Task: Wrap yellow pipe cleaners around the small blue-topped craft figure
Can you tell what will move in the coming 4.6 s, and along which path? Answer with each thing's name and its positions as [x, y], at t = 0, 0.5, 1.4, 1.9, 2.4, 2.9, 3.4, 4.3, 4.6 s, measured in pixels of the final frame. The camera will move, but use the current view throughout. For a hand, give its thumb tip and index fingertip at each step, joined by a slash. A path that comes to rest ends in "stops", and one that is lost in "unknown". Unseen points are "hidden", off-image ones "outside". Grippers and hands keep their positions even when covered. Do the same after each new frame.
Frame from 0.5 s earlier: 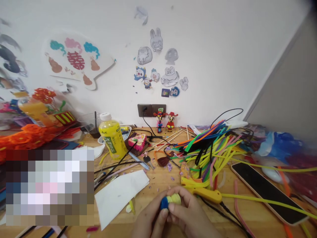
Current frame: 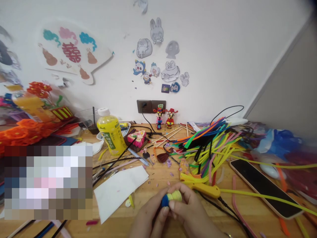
blue-topped yellow craft figure: [171, 198] [168, 194] [164, 193] [165, 192] [166, 193] [162, 190] [155, 184] [161, 191] [163, 196]
yellow pipe cleaner: hidden hidden hidden hidden hidden hidden hidden [207, 180] [214, 197]
yellow pipe cleaner: hidden hidden hidden hidden hidden hidden hidden [214, 207] [219, 214]
left hand: [167, 209]/[170, 191] [165, 198]/[170, 188] [163, 198]/[167, 185] [161, 195]/[164, 185] [161, 198]/[162, 192] [164, 197]/[165, 186] [164, 188]/[162, 188] [161, 195]/[168, 205] [167, 203]/[171, 209]
right hand: [168, 204]/[171, 196] [168, 203]/[165, 191] [163, 209]/[161, 198] [168, 199]/[163, 186] [171, 200]/[164, 187] [168, 199]/[167, 179] [186, 183]/[180, 169] [181, 203]/[174, 198] [178, 210]/[173, 207]

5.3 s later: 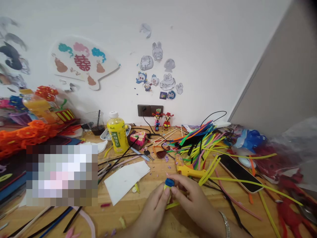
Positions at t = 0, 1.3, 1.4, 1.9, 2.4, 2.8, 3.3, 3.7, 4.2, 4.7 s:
yellow pipe cleaner: [203, 178] [208, 179] [208, 179] [209, 178] [207, 177] [207, 182] [209, 180] stops
left hand: [171, 188]/[179, 185] [165, 191]/[165, 179] [167, 191]/[166, 180] [167, 189]/[168, 180] [164, 186]/[166, 177] [163, 184]/[163, 176] [170, 184]/[173, 187] [169, 184]/[172, 193] [168, 183]/[170, 186] [166, 181]/[172, 176]

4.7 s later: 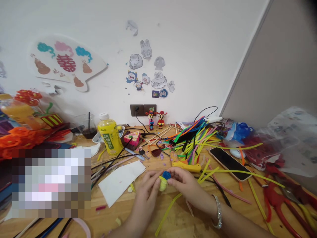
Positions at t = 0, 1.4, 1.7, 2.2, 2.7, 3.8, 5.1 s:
yellow pipe cleaner: [202, 175] [205, 179] [210, 172] [207, 172] [207, 185] [204, 188] [205, 191]
left hand: [161, 178]/[167, 173] [170, 190]/[170, 186] [168, 187]/[171, 190] [166, 182]/[172, 181] [164, 182]/[169, 189] [165, 182]/[170, 184] [163, 185]/[165, 178]

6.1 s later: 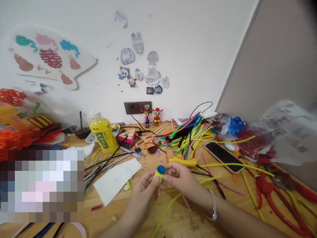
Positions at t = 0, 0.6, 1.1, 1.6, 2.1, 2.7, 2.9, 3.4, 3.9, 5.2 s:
blue-topped yellow craft figure: [159, 175] [162, 178] [162, 177] [158, 178] [159, 176] [163, 179] [164, 180] [164, 180] [158, 175] [152, 170]
yellow pipe cleaner: [202, 181] [205, 179] [203, 180] [203, 186] [202, 182] [197, 173] [198, 174] [192, 165] [186, 185] [183, 173]
left hand: [161, 175]/[163, 173] [160, 176]/[165, 184] [160, 179]/[164, 176] [159, 182]/[159, 175] [163, 178]/[161, 177] [164, 178]/[165, 175] [164, 179]/[166, 176] [162, 180]/[164, 174] [156, 177]/[158, 171] [150, 171]/[151, 165]
right hand: [162, 176]/[162, 173] [164, 181]/[160, 172] [162, 180]/[163, 178] [161, 181]/[164, 187] [165, 178]/[167, 182] [167, 177]/[167, 178] [167, 177]/[166, 179] [167, 176]/[168, 177] [172, 173]/[171, 180] [183, 162]/[178, 163]

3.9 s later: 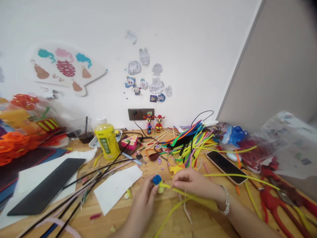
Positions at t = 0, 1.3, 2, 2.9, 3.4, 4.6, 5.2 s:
blue-topped yellow craft figure: [159, 184] [153, 178] [153, 178] [153, 178] [153, 179] [159, 184] [160, 186]
yellow pipe cleaner: [188, 196] [185, 183] [183, 185] [183, 184] [182, 172] [179, 207] [193, 193]
yellow hot glue gun: [177, 169] [182, 169] [181, 170] [181, 169] hidden [172, 178] [172, 178]
left hand: [157, 186]/[159, 179] [151, 179]/[153, 173] [152, 178]/[153, 174] [151, 179]/[153, 175] [151, 179]/[152, 175] [159, 184]/[160, 182] [160, 185]/[162, 184]
right hand: [173, 182]/[173, 189] [185, 170]/[180, 172] [184, 171]/[180, 173] [183, 170]/[182, 174] unknown

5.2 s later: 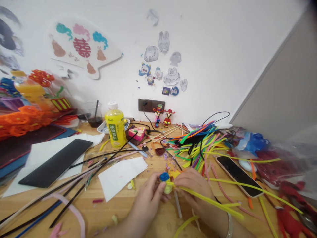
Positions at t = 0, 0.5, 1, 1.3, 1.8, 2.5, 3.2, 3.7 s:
blue-topped yellow craft figure: [166, 182] [168, 185] [169, 186] [169, 186] [170, 186] [170, 188] stops
yellow pipe cleaner: [203, 198] [197, 217] [182, 221] [208, 210] [204, 180] [207, 204] [193, 208] [196, 202]
left hand: [166, 181]/[168, 181] [168, 185]/[170, 184] [169, 187]/[171, 186] [168, 186]/[171, 183] [170, 185]/[172, 183] [170, 186]/[172, 181] [170, 189]/[172, 184] [168, 189]/[172, 183]
right hand: [178, 188]/[174, 189] [182, 197]/[175, 195] [179, 201]/[172, 200] [179, 192]/[177, 197] [180, 181]/[181, 187] [178, 183]/[175, 190] [176, 189]/[173, 194] [177, 190]/[173, 193]

